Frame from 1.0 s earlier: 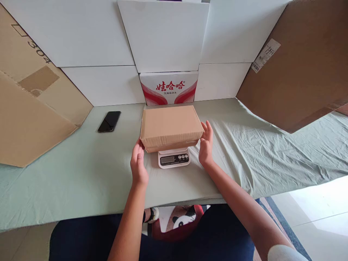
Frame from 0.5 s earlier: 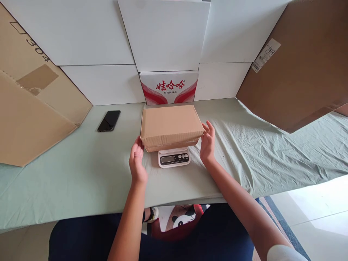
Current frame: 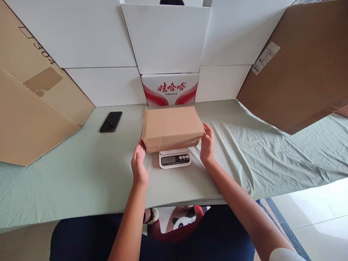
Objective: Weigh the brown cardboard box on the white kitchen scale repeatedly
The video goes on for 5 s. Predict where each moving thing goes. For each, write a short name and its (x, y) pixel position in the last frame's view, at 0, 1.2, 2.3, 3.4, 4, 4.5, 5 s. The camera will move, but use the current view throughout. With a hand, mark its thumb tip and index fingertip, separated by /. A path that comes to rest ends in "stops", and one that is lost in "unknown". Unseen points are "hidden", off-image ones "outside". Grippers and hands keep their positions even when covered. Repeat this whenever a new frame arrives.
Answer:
small brown cardboard box: (172, 128) (173, 128) (169, 113) (169, 112) (169, 112) (170, 108) (172, 114)
left hand: (138, 150)/(141, 138) (141, 151)/(144, 140) (146, 121)/(151, 119) (141, 120)/(145, 117) (146, 120)/(151, 116) (146, 121)/(148, 114) (139, 138)/(145, 127)
right hand: (205, 134)/(203, 125) (199, 139)/(197, 129) (186, 117)/(188, 111) (189, 119)/(191, 112) (186, 121)/(183, 116) (186, 120)/(186, 111) (188, 132)/(201, 113)

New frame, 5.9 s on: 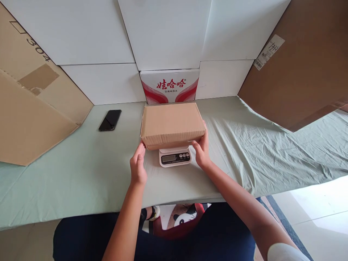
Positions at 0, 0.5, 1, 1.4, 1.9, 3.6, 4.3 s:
small brown cardboard box: (172, 125) (172, 126) (172, 127) (173, 127) (173, 126) (169, 109) (169, 109)
left hand: (139, 154)/(143, 140) (140, 153)/(143, 140) (139, 154)/(143, 141) (140, 154)/(144, 141) (139, 153)/(142, 140) (149, 117)/(153, 116) (148, 118)/(153, 117)
right hand: (192, 141)/(201, 121) (192, 140)/(200, 121) (192, 141)/(200, 122) (192, 140)/(198, 122) (201, 136)/(205, 121) (185, 116)/(185, 107) (186, 117)/(186, 109)

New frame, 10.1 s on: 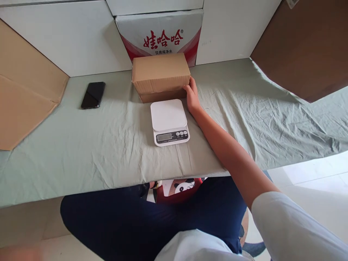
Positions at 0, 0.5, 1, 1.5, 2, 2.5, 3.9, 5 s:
small brown cardboard box: (162, 78) (162, 78) (160, 66) (165, 95) (166, 99) (167, 99) (167, 99) (165, 87)
right hand: (182, 81)/(182, 75) (183, 86)/(182, 78) (185, 87)/(189, 68) (189, 117)/(197, 94) (190, 118)/(195, 97) (197, 114)/(205, 93) (216, 104)/(215, 94) (195, 105)/(197, 91)

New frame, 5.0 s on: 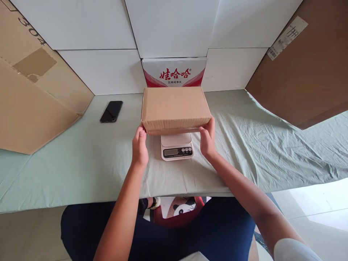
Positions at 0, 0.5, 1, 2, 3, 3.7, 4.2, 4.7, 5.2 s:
small brown cardboard box: (176, 110) (172, 101) (172, 101) (173, 101) (173, 97) (176, 119) stops
left hand: (140, 130)/(148, 119) (148, 107)/(155, 105) (147, 107)/(154, 104) (147, 108)/(154, 106) (148, 115)/(150, 111) (146, 144)/(150, 130) (143, 143)/(147, 129) stops
right hand: (199, 126)/(201, 116) (189, 107)/(192, 100) (190, 108)/(192, 100) (191, 110)/(190, 102) (190, 112)/(195, 96) (195, 135)/(202, 118) (200, 133)/(206, 117) (203, 133)/(206, 117) (201, 133)/(200, 122)

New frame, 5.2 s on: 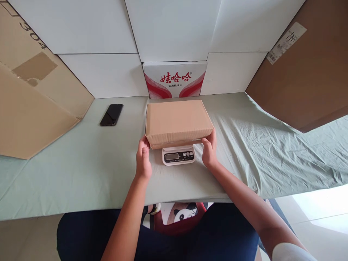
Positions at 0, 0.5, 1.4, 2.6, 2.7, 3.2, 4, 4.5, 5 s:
small brown cardboard box: (178, 124) (179, 123) (173, 105) (173, 106) (173, 105) (174, 99) (177, 122) stops
left hand: (144, 148)/(150, 133) (145, 147)/(151, 133) (148, 112)/(154, 108) (147, 112)/(153, 107) (147, 113)/(154, 108) (145, 119)/(151, 107) (144, 152)/(148, 133) (145, 155)/(149, 135) (134, 152)/(141, 132)
right hand: (203, 137)/(202, 126) (201, 138)/(203, 123) (189, 113)/(191, 105) (189, 115)/(190, 106) (189, 115)/(190, 106) (191, 116)/(196, 104) (199, 139)/(202, 127) (200, 140)/(203, 128) (208, 136)/(211, 124)

